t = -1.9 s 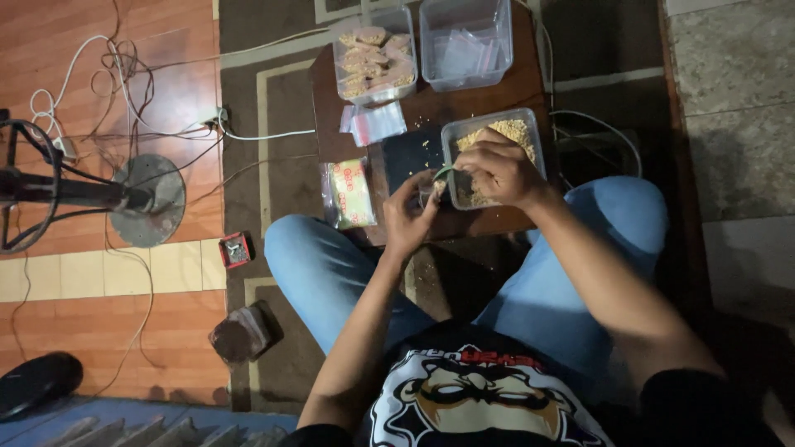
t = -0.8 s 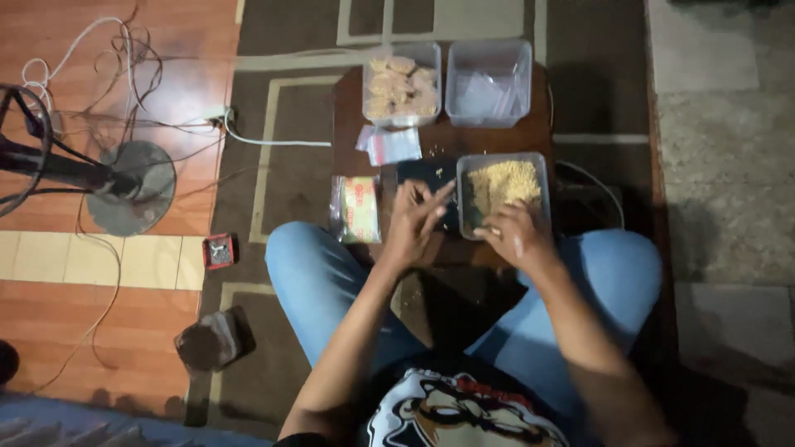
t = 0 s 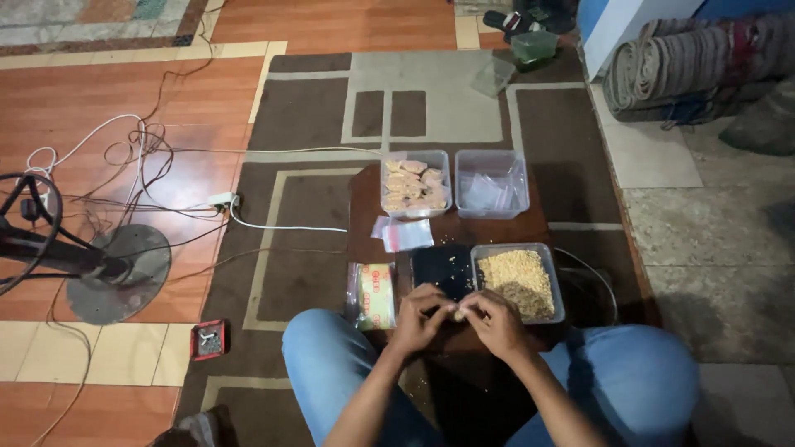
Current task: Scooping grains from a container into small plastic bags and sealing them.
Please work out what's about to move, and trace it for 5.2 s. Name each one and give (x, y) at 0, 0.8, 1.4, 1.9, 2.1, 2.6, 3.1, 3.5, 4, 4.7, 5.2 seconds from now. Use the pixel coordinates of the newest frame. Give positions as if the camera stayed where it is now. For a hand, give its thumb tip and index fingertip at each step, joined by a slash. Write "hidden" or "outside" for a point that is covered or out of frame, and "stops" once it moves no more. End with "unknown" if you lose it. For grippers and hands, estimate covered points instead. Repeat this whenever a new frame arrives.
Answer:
small zip bag of grains: (457, 312) (458, 317) (465, 308) (464, 311) (463, 319) (471, 237) (441, 168) (437, 178) stops
left hand: (454, 308)/(454, 312) (458, 309)/(457, 304) (460, 306)/(459, 303) (464, 310)/(458, 313) (465, 313)/(461, 312) (395, 275)/(393, 275) (389, 270)/(389, 273) (393, 270)/(392, 273) stops
right hand: (462, 307)/(462, 308) (467, 311)/(469, 312) (473, 308)/(471, 304) (470, 311)/(469, 307) (474, 312)/(473, 315) (482, 244)/(485, 242) (450, 167)/(450, 166) (445, 179)/(444, 177) (435, 185)/(428, 167) (478, 214)/(488, 196) (476, 214)/(474, 201)

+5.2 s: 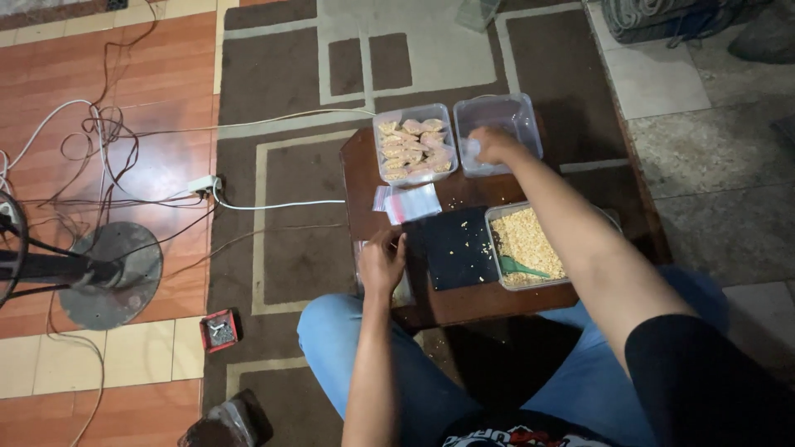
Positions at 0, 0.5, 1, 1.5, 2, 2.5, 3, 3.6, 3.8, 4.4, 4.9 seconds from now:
bunch of empty clear zip bags: (479, 150) (494, 132) (477, 188) (475, 194) (506, 184) (508, 182) stops
small clear zip bag: hidden hidden hidden (493, 147) (493, 147) (493, 147) (493, 147) (493, 147) (493, 147) (485, 148) (508, 245)
left hand: (401, 236)/(401, 241) (404, 240)/(402, 242) (403, 241)/(401, 242) (403, 241)/(400, 241) (404, 242)/(402, 243) (402, 243)/(400, 244) (402, 243)/(401, 245) (402, 246)/(401, 244) (402, 243)/(402, 245) (405, 243)/(402, 244) (441, 263)/(438, 252)
right hand: (474, 160)/(470, 145) (495, 128)/(500, 112) (481, 182)/(466, 168) (474, 176)/(477, 185) (516, 174)/(513, 170) (517, 179)/(516, 172) (510, 184)/(519, 172) (532, 167)/(546, 159) (508, 137)/(508, 126) (488, 153)/(489, 145) (502, 257)/(503, 238)

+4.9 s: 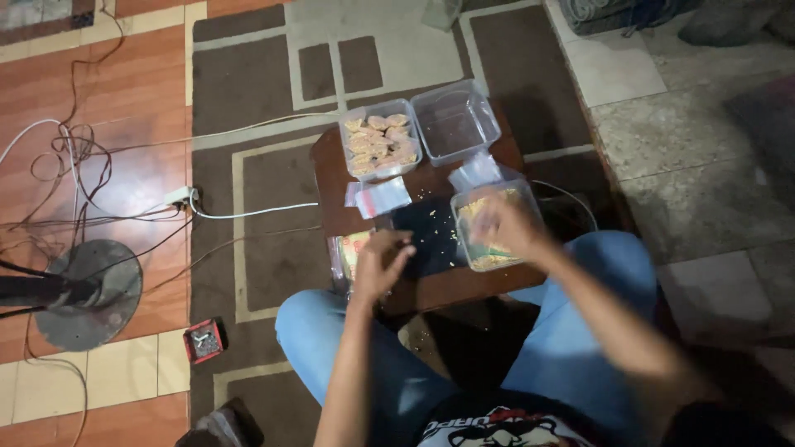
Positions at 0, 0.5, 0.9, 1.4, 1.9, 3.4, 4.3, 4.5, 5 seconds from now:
small clear zip bag: (478, 227) (469, 286) (477, 221) (462, 229) (463, 213) (449, 183) (455, 188) (456, 179) (456, 170)
left hand: (413, 249)/(410, 239) (451, 290)/(460, 289) (475, 230)/(475, 224) (456, 204)/(457, 204) (465, 193)/(485, 196) (457, 194)/(459, 180) (448, 175)/(465, 180) (454, 177)/(464, 172) (459, 174)/(466, 164)
right hand: (474, 240)/(473, 221) (473, 295)/(466, 271) (490, 228)/(487, 217) (471, 218)/(473, 215) (482, 201)/(479, 201) (569, 172)/(593, 176) (513, 253)/(523, 250) (507, 255)/(526, 247) (505, 253)/(510, 261)

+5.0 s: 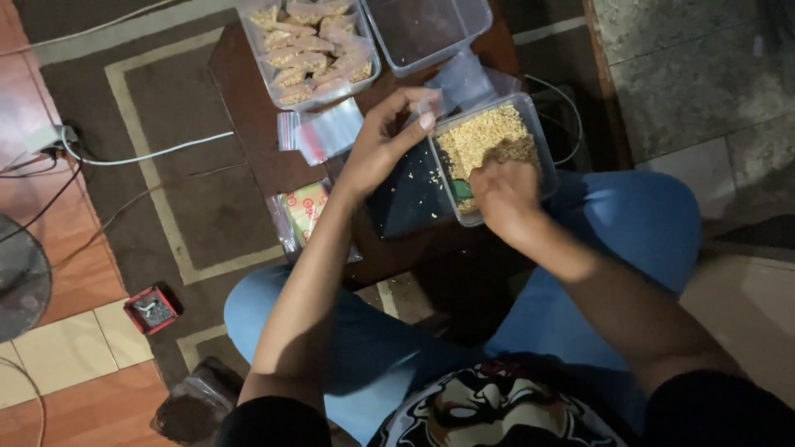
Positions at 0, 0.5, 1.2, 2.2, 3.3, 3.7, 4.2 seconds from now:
green plastic spoon: (463, 190) (467, 188) hidden hidden (479, 146) (460, 153) (488, 135)
small clear zip bag: (426, 106) (422, 112) (423, 119) (423, 121) (426, 125) (433, 139) (433, 145)
left hand: (432, 117)/(441, 93) (427, 124)/(434, 99) (432, 132)/(437, 108) (434, 132)/(438, 110) (444, 145)/(441, 113) (449, 162)/(444, 121) (450, 174)/(446, 131)
right hand: (485, 186)/(491, 196) (485, 185)/(492, 190) (504, 161)/(509, 162) (476, 170)/(473, 174) (489, 134)/(491, 137) (469, 142)/(467, 148) (509, 116)/(501, 130)

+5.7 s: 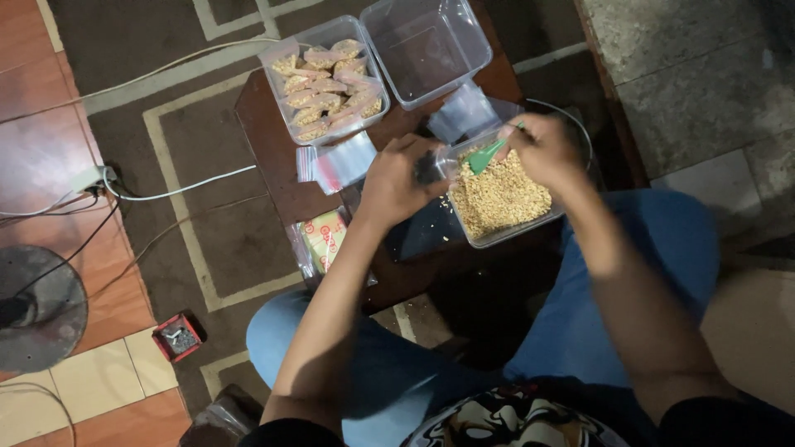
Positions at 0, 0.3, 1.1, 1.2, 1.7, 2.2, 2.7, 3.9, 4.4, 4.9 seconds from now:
green plastic spoon: (484, 155) (470, 157) (482, 161) (489, 157) (453, 163) (469, 161) (489, 152) (482, 157) (485, 150) (485, 144)
right hand: (510, 138)/(500, 152) (494, 139)/(482, 141) (504, 144)/(497, 160) (507, 140)/(500, 156) (479, 150)/(468, 151) (486, 148)/(483, 157) (512, 132)/(501, 147) (501, 139)/(496, 152) (510, 131)/(499, 139) (516, 127)/(503, 135)

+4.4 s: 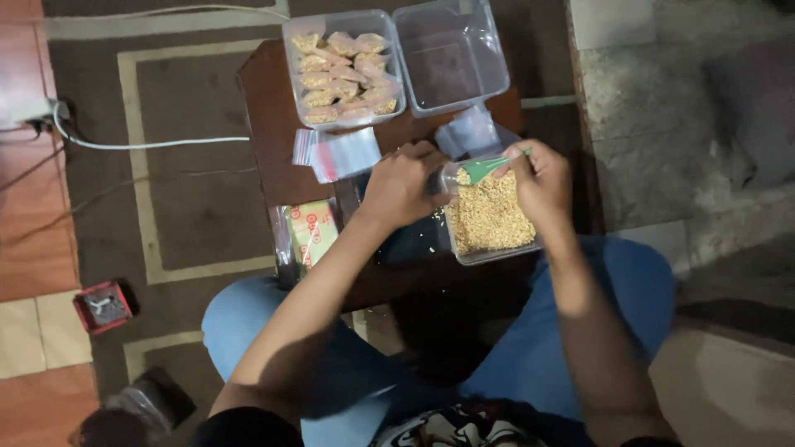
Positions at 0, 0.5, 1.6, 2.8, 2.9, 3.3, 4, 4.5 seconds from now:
green plastic spoon: (486, 168) (490, 161) (471, 175) (477, 171) (496, 160) (477, 176) (476, 170) (483, 175)
right hand: (513, 154)/(501, 159) (523, 151)/(509, 156) (504, 164)/(489, 164) (511, 159)/(495, 162) (520, 153)/(504, 156) (499, 153)/(487, 154) (501, 162)/(489, 164) (499, 166)/(491, 168)

